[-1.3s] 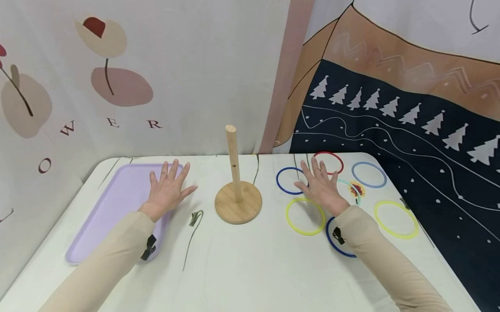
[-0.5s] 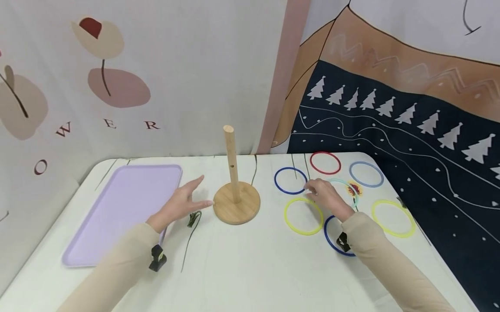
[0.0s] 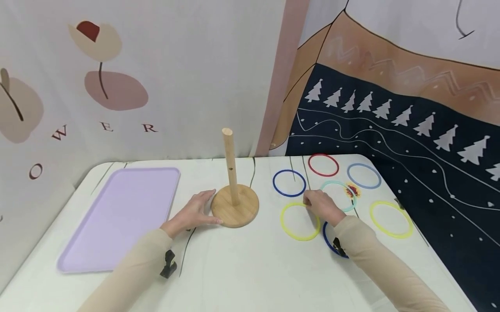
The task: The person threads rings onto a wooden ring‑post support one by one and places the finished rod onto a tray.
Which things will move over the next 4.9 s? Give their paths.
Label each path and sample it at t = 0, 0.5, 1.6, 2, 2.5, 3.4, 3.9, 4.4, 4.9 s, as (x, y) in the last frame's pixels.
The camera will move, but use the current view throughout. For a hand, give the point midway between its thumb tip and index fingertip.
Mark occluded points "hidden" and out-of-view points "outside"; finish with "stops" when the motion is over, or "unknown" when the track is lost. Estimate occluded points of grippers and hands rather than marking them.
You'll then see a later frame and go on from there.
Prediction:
yellow plastic ring: (300, 221) (291, 215) (252, 147) (232, 152) (235, 182) (236, 202) stops
right hand: (298, 206) (294, 198) (260, 140) (242, 143) (242, 173) (242, 190) (240, 190) (240, 190) (245, 185)

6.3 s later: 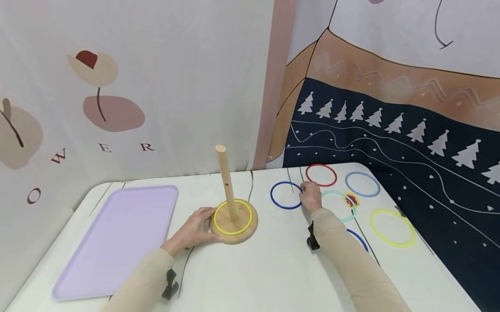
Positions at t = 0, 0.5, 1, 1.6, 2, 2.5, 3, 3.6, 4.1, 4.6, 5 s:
dark blue plastic ring: (287, 195) (285, 198) (277, 181) (260, 155) (240, 153) (225, 169) (232, 202) (234, 216) stops
right hand: (295, 191) (294, 192) (286, 177) (269, 153) (251, 146) (236, 160) (240, 190) (241, 204) stops

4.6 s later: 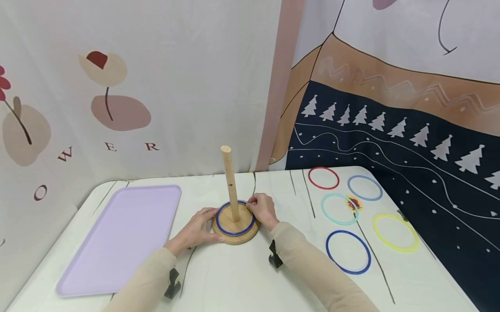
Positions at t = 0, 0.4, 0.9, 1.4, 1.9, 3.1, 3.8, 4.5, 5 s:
dark blue plastic ring: (348, 252) (348, 252) (348, 252) (348, 252) (348, 252) (321, 244) (285, 187) (248, 163) (229, 165)
right hand: (241, 206) (242, 204) (258, 200) (303, 204) (327, 225) (317, 224) (291, 174) (256, 150) (238, 153)

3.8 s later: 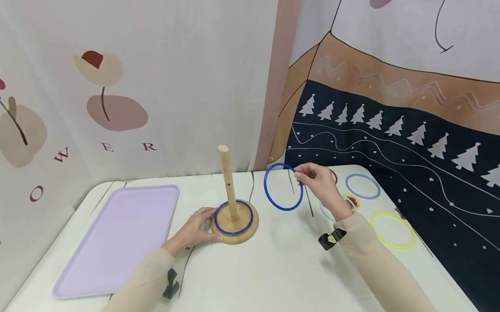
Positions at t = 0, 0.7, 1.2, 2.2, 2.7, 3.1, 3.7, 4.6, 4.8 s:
dark blue plastic ring: (284, 186) (246, 163) (227, 165) (233, 213) (233, 217) stops
right hand: (289, 174) (254, 150) (236, 152) (239, 200) (239, 202) (238, 203) (239, 202) (314, 184) (331, 188)

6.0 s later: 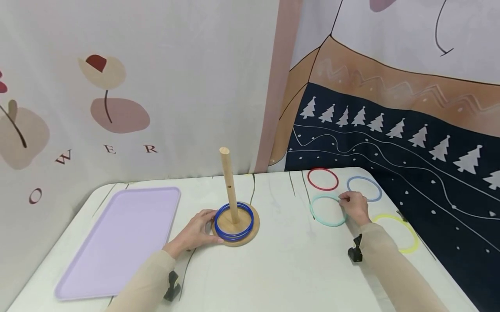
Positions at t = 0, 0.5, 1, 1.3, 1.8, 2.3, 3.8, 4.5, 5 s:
mint green plastic ring: (328, 210) (302, 183) (276, 164) (261, 158) (239, 161) (229, 175) (234, 219) stops
right hand: (334, 200) (309, 175) (283, 153) (267, 146) (245, 146) (236, 161) (237, 204) (240, 201) (276, 186)

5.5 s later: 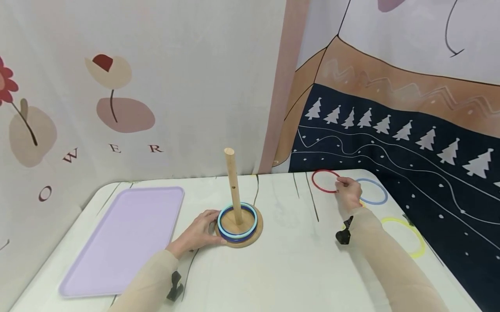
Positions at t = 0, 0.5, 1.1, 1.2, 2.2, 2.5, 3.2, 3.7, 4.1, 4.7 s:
red plastic ring: (327, 181) (327, 181) (328, 181) (328, 180) (326, 189) (323, 187) (295, 161) (270, 151) (251, 154) (234, 163)
right hand: (331, 181) (339, 183) (336, 184) (336, 184) (336, 187) (333, 184) (301, 157) (276, 144) (256, 144) (240, 150)

